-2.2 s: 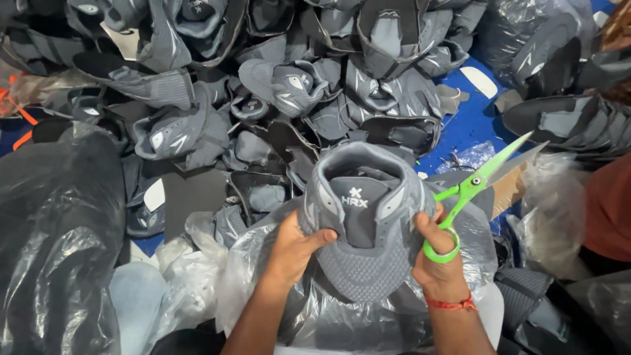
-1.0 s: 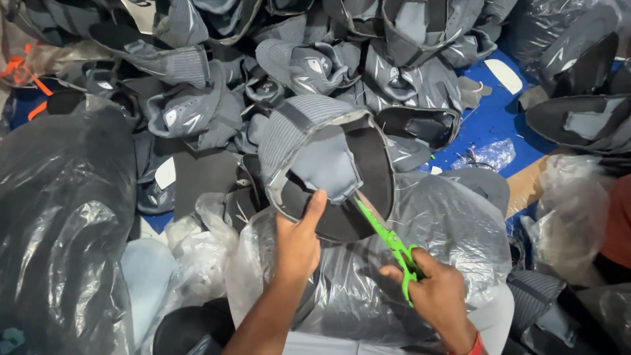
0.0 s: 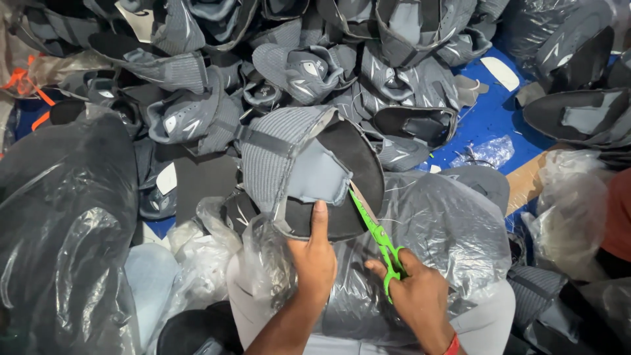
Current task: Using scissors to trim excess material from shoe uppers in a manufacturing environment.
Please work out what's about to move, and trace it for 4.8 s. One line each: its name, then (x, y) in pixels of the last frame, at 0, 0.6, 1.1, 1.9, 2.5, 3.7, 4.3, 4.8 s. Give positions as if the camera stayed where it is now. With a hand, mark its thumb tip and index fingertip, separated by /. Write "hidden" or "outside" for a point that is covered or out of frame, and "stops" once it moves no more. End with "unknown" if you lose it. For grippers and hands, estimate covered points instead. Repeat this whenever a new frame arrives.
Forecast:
green-handled scissors: (379, 234) (383, 232) (383, 232) (382, 246) (378, 243) (486, 261) (483, 215) (520, 209)
grey shoe upper: (314, 173) (326, 180) (320, 179) (334, 172) (334, 167) (337, 146) (363, 193) (336, 201)
left hand: (320, 207)/(312, 192) (331, 213)/(321, 199) (319, 207)/(308, 190) (320, 196)/(317, 190) (324, 193)/(318, 186) (308, 173)/(295, 151) (327, 204)/(329, 201) (303, 212)/(306, 199)
right hand: (370, 265)/(402, 273) (372, 259)/(402, 267) (379, 260)/(407, 265) (375, 273)/(409, 268) (369, 275)/(404, 271) (444, 254)/(436, 247) (415, 240)/(445, 224) (464, 214)/(480, 216)

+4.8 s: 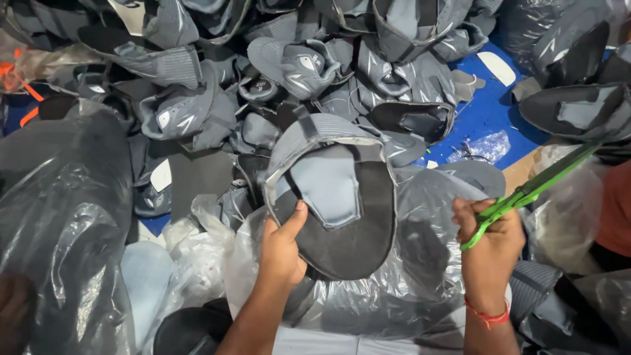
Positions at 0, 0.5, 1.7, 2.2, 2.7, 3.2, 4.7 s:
green-handled scissors: (515, 200) (503, 195) (431, 185) (492, 234) (360, 119) (319, 104) (467, 167)
grey shoe upper: (332, 195) (319, 199) hidden hidden hidden hidden hidden
grey shoe upper: hidden hidden (321, 139) (337, 37) (307, 3) (334, 4) (379, 190)
grey shoe upper: (295, 66) (295, 66) (295, 66) (295, 66) (253, 55) (251, 43) (266, 62)
left hand: (299, 206)/(302, 193) (297, 207)/(293, 192) (308, 108)/(309, 105) (281, 61)/(289, 23) (237, 8)/outside outside (314, 223)/(305, 181)
right hand: (460, 206)/(476, 208) (444, 203)/(453, 205) (408, 209)/(410, 213) (443, 225)/(451, 219) (344, 155)/(381, 143) (306, 124)/(339, 121) (418, 210)/(415, 185)

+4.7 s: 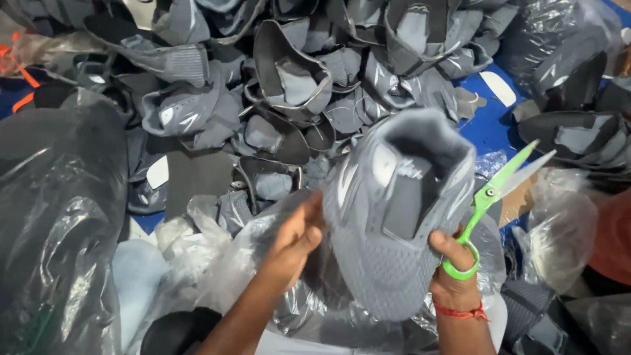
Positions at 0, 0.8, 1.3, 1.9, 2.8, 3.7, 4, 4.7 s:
green-handled scissors: (487, 195) (400, 240) (472, 241) (376, 247) (376, 251) (372, 254) (380, 255) (380, 255)
grey shoe upper: (394, 209) (347, 196) (294, 177) (302, 174) (313, 186) (315, 180) (325, 186) (329, 185)
left hand: (328, 239)/(320, 193) (360, 228)/(352, 235) (283, 199)/(281, 178) (310, 213)/(303, 194) (308, 209)/(303, 184) (303, 211)/(297, 194) (306, 213)/(311, 199) (312, 216)/(316, 199)
right hand: (433, 234)/(430, 208) (371, 241)/(386, 241) (422, 250)/(439, 248) (363, 282)/(396, 282) (360, 283)/(391, 283) (360, 281)/(394, 281) (367, 279)/(403, 283) (364, 283)/(399, 285)

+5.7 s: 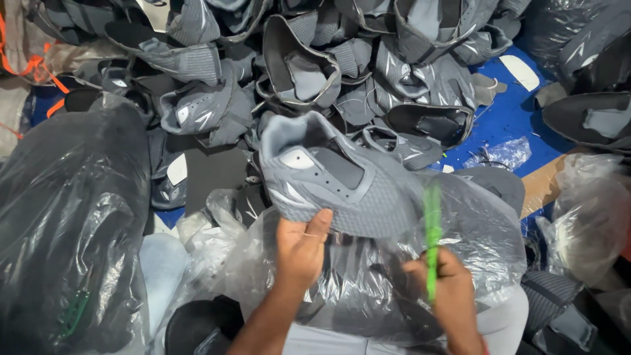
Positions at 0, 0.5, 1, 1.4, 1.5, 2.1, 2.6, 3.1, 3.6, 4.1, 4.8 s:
green-handled scissors: (433, 232) (498, 200) (457, 195) (459, 201) (457, 200) (456, 199) (476, 223) (403, 246) (374, 254) (403, 254) (391, 279)
grey shoe upper: (337, 177) (420, 213) (397, 203) (399, 206) (398, 205) (385, 171) (404, 196) (381, 217) (375, 221) (373, 219) (382, 213)
left hand: (328, 211)/(324, 187) (332, 242)/(336, 243) (249, 200)/(215, 161) (99, 176)/(56, 170) (193, 170)/(180, 151) (363, 211)/(366, 192) (360, 202)/(361, 190) (346, 194)/(344, 192) (278, 181)/(280, 177) (352, 231)/(360, 207) (349, 203)/(358, 208)
right hand: (405, 266)/(417, 268) (460, 231)/(437, 206) (416, 210)/(408, 199) (416, 213)/(408, 203) (417, 218)/(408, 207) (401, 225)/(399, 214) (410, 230)/(418, 215) (389, 275)/(392, 282) (382, 270)/(375, 300) (399, 289)/(390, 310) (421, 297)/(393, 334)

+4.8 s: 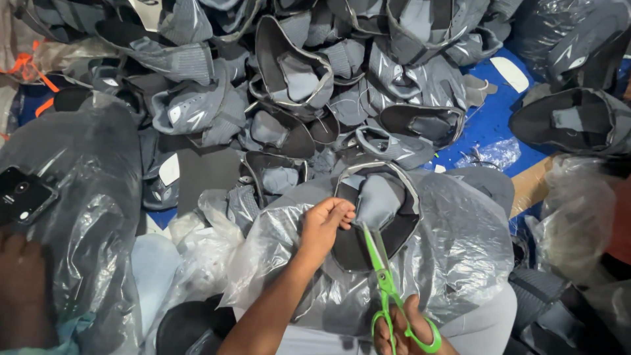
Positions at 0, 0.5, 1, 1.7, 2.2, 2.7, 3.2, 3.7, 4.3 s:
green-handled scissors: (385, 279) (388, 276) (394, 256) (396, 238) (391, 261) (385, 266) (386, 262) (402, 272) (475, 199)
grey shoe upper: (376, 214) (373, 214) (363, 203) (378, 209) (380, 211) (382, 210) (386, 207) (379, 190) (361, 243)
left hand: (344, 204)/(352, 209) (346, 210)/(351, 217) (306, 199)/(307, 191) (347, 218)/(350, 201) (354, 216)/(354, 213) (361, 214)/(358, 213) (343, 197)/(343, 194) (360, 179)/(347, 168) (328, 172)/(339, 165)
right hand: (414, 297)/(386, 334) (411, 299)/(394, 328) (392, 299)/(396, 309) (389, 263)/(391, 282) (401, 274)/(394, 306) (408, 275)/(393, 313) (408, 279)/(394, 310) (393, 305)/(396, 317) (403, 230)/(414, 219)

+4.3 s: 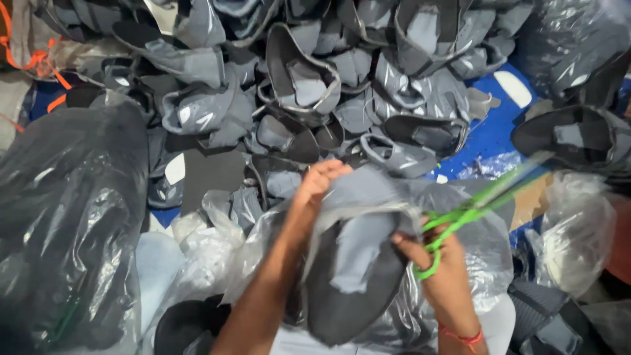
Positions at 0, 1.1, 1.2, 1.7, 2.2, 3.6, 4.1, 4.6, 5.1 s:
green-handled scissors: (471, 212) (370, 290) (374, 280) (377, 283) (378, 283) (391, 250) (401, 251) (393, 222) (395, 253)
grey shoe upper: (359, 251) (296, 253) (302, 258) (301, 264) (301, 266) hidden hidden hidden hidden
grey shoe upper: (303, 75) (303, 75) (303, 75) (303, 75) (303, 75) (303, 75) (308, 76) (446, 141) hidden
left hand: (329, 180)/(340, 174) (297, 235)/(306, 226) (296, 238)/(305, 229) (286, 244)/(295, 235) (284, 244)/(292, 235) (499, 245)/(503, 217) (329, 121)/(320, 102) (497, 234)/(480, 227) unknown
right hand: (400, 241)/(412, 230) (377, 339)/(361, 322) (375, 331)/(360, 316) (372, 335)/(367, 318) (366, 332)/(370, 325) (382, 274)/(388, 296) (390, 279)/(394, 296) (384, 276)/(387, 294) (387, 280)/(390, 304)

